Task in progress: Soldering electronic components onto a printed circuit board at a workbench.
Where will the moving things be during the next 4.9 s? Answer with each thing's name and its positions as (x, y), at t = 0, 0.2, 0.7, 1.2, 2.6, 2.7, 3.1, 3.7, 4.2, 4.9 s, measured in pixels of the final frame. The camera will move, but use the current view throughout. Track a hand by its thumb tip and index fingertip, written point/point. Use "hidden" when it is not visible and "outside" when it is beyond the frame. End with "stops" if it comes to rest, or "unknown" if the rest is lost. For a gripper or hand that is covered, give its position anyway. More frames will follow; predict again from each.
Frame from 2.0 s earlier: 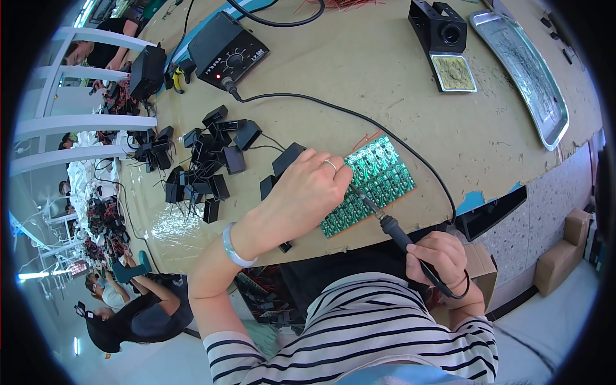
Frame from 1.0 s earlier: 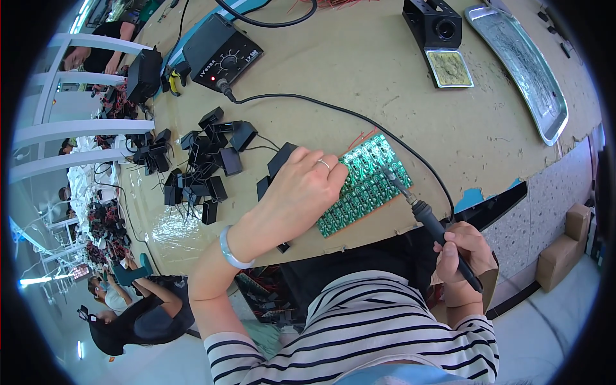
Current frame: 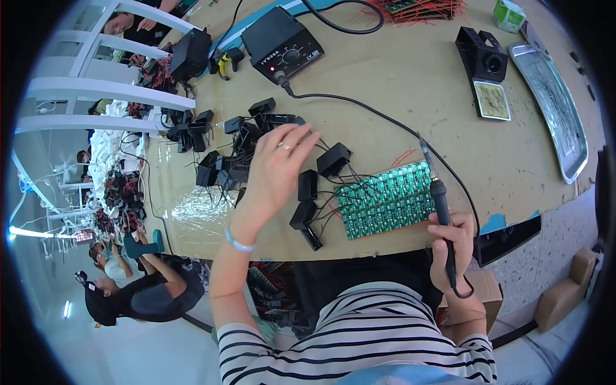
soldering iron: (440, 200) (454, 213) (449, 230) (434, 230) (445, 239) (446, 240) (447, 244) (444, 245) (434, 245) (428, 251)
black box capacitor with wire leads: (287, 122) (282, 120) hidden hidden hidden hidden hidden hidden (324, 187) (327, 189)
left hand: (301, 155)/(315, 135) (316, 146)/(319, 138) (333, 169)/(348, 160) (372, 182)/(379, 174) (366, 187)/(370, 181) (366, 187)/(370, 181) (368, 197)/(380, 180) (368, 191)/(371, 184) (379, 195)/(382, 189) (379, 196)/(381, 192)
right hand: (435, 242)/(432, 227) (443, 257)/(442, 243) (444, 268)/(445, 254) (450, 247)/(448, 239) (451, 261)/(455, 252) (454, 261)/(457, 254) (456, 265)/(458, 257) (453, 267)/(456, 259) (445, 263)/(446, 256) (435, 270)/(437, 262)

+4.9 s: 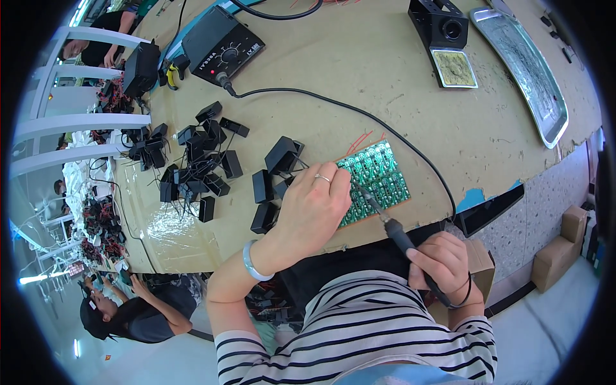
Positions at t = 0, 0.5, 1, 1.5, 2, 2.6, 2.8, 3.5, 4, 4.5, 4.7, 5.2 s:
soldering iron: (400, 239) (421, 237) (424, 238) (431, 235) (428, 238) (427, 235) (416, 222) (398, 215) (406, 224) (423, 220) (425, 222) (428, 224)
black box capacitor with wire leads: (284, 188) (282, 188) (283, 188) (291, 201) stops
black box capacitor with wire leads: (234, 126) (234, 126) (234, 126) (234, 126) (228, 139) (266, 137) (275, 135) (298, 129) (299, 129) (300, 129) (300, 129) hidden
left hand: (341, 187)/(341, 183) (340, 186)/(340, 182) (342, 186)/(340, 182) (210, 154)/(195, 141) (212, 155)/(209, 150) (259, 120)/(260, 119) (306, 141)/(309, 138) (337, 165)/(341, 158) (337, 165)/(339, 160) (333, 167)/(340, 157) (333, 168)/(339, 156) (336, 143)/(341, 133)
right hand: (412, 258)/(412, 250) (434, 257)/(435, 252) (435, 258)/(437, 252) (445, 257)/(446, 248) (443, 261)/(441, 251) (440, 254)/(443, 249) (431, 239)/(432, 233) (413, 234)/(410, 226) (417, 244)/(417, 236) (438, 243)/(437, 236) stops

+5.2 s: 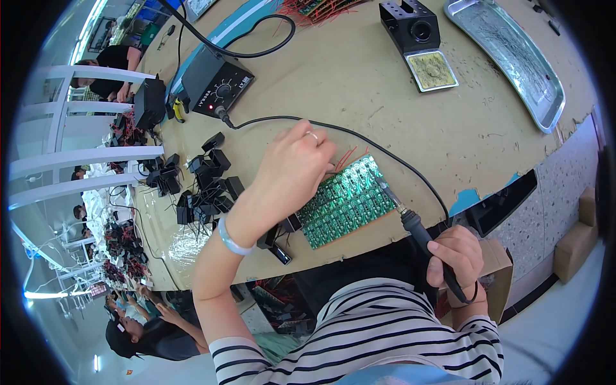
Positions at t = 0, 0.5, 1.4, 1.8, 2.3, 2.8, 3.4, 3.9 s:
soldering iron: (417, 230) (415, 236) (398, 239) (393, 243) (408, 244) (407, 239) (426, 220) (422, 227)
black box capacitor with wire leads: (235, 188) (235, 188) (235, 188) (235, 188) (235, 188) (235, 188) (235, 188) (243, 173)
left hand: (325, 162)/(328, 153) (330, 183)/(333, 180) (340, 194)/(342, 192) (343, 196)/(341, 193) (343, 196)/(341, 194) (341, 196)/(343, 190) (230, 187)/(218, 179) (238, 189)/(231, 186)
right hand: (431, 249)/(430, 243) (429, 253)/(429, 247) (412, 254)/(409, 248) (406, 259)/(403, 257) (422, 262)/(418, 256) (420, 257)/(417, 249) (446, 238)/(442, 227) (438, 247)/(436, 237)

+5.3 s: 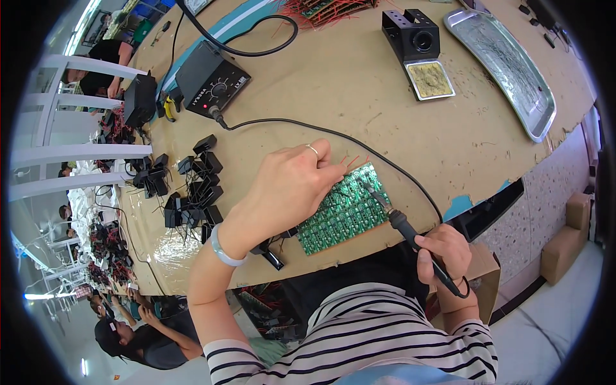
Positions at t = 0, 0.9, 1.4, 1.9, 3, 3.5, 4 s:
soldering iron: (405, 229) (398, 227) (386, 235) (413, 237) (412, 243) (402, 245) (397, 243)
left hand: (332, 181)/(331, 178) (334, 175)/(335, 174) (331, 175)/(333, 174) (334, 175)/(331, 173) (331, 188)/(336, 180) (343, 193)/(345, 190) (342, 191)/(344, 186)
right hand: (419, 245)/(420, 238) (410, 243)/(410, 235) (397, 252)/(394, 250) (423, 258)/(420, 249) (421, 263)/(419, 255) (413, 260)/(410, 255) (410, 261)/(405, 254)

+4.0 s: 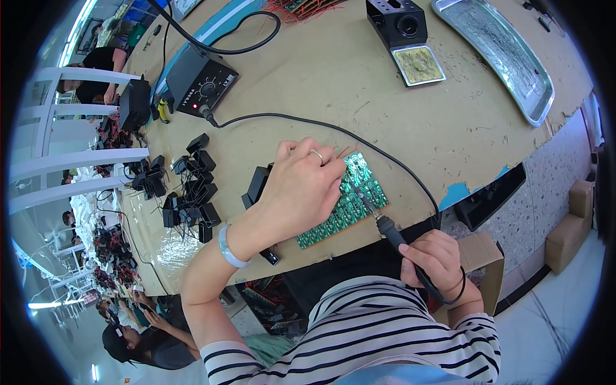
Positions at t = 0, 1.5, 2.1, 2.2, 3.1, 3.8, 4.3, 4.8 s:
soldering iron: (392, 234) (407, 236) (418, 220) (414, 221) (408, 219) (393, 214) (396, 214) (410, 219)
black box capacitor with wire leads: hidden hidden (200, 148) (202, 145) hidden (270, 146) stops
left hand: (333, 183)/(335, 177) (335, 183)/(336, 178) (190, 159)/(176, 154) (195, 155)/(192, 156) (317, 162)/(336, 149) (323, 169)/(323, 163) (326, 168)/(334, 156) (325, 168)/(331, 157)
right hand: (406, 252)/(400, 245) (421, 255)/(420, 248) (434, 238)/(431, 230) (428, 239)/(426, 232) (423, 236)/(420, 229) (407, 233)/(403, 225) (408, 234)/(405, 225) (421, 240)/(422, 231)

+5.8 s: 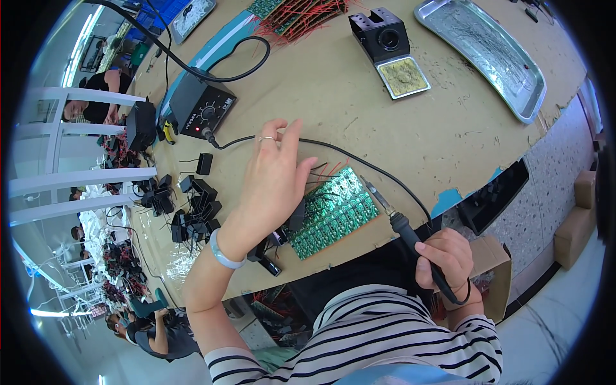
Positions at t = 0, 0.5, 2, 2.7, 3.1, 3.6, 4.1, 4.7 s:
soldering iron: (405, 231) (409, 233) (396, 237) (398, 244) (419, 240) (425, 235) (416, 231) (417, 237)
black box capacitor with wire leads: hidden hidden hidden hidden hidden hidden (215, 203) (241, 173)
left hand: (307, 157)/(306, 127) (317, 164)/(314, 161) (340, 191)/(340, 188) (340, 191)/(339, 189) (339, 193)/(337, 191) (274, 170)/(273, 153) (216, 215)/(202, 207) (229, 178)/(215, 167)
right hand: (418, 251)/(417, 244) (421, 253)/(422, 246) (411, 252)/(408, 247) (405, 265)/(404, 261) (431, 259)/(428, 251) (435, 252)/(432, 244) (431, 245)/(428, 233) (428, 253)/(428, 246)

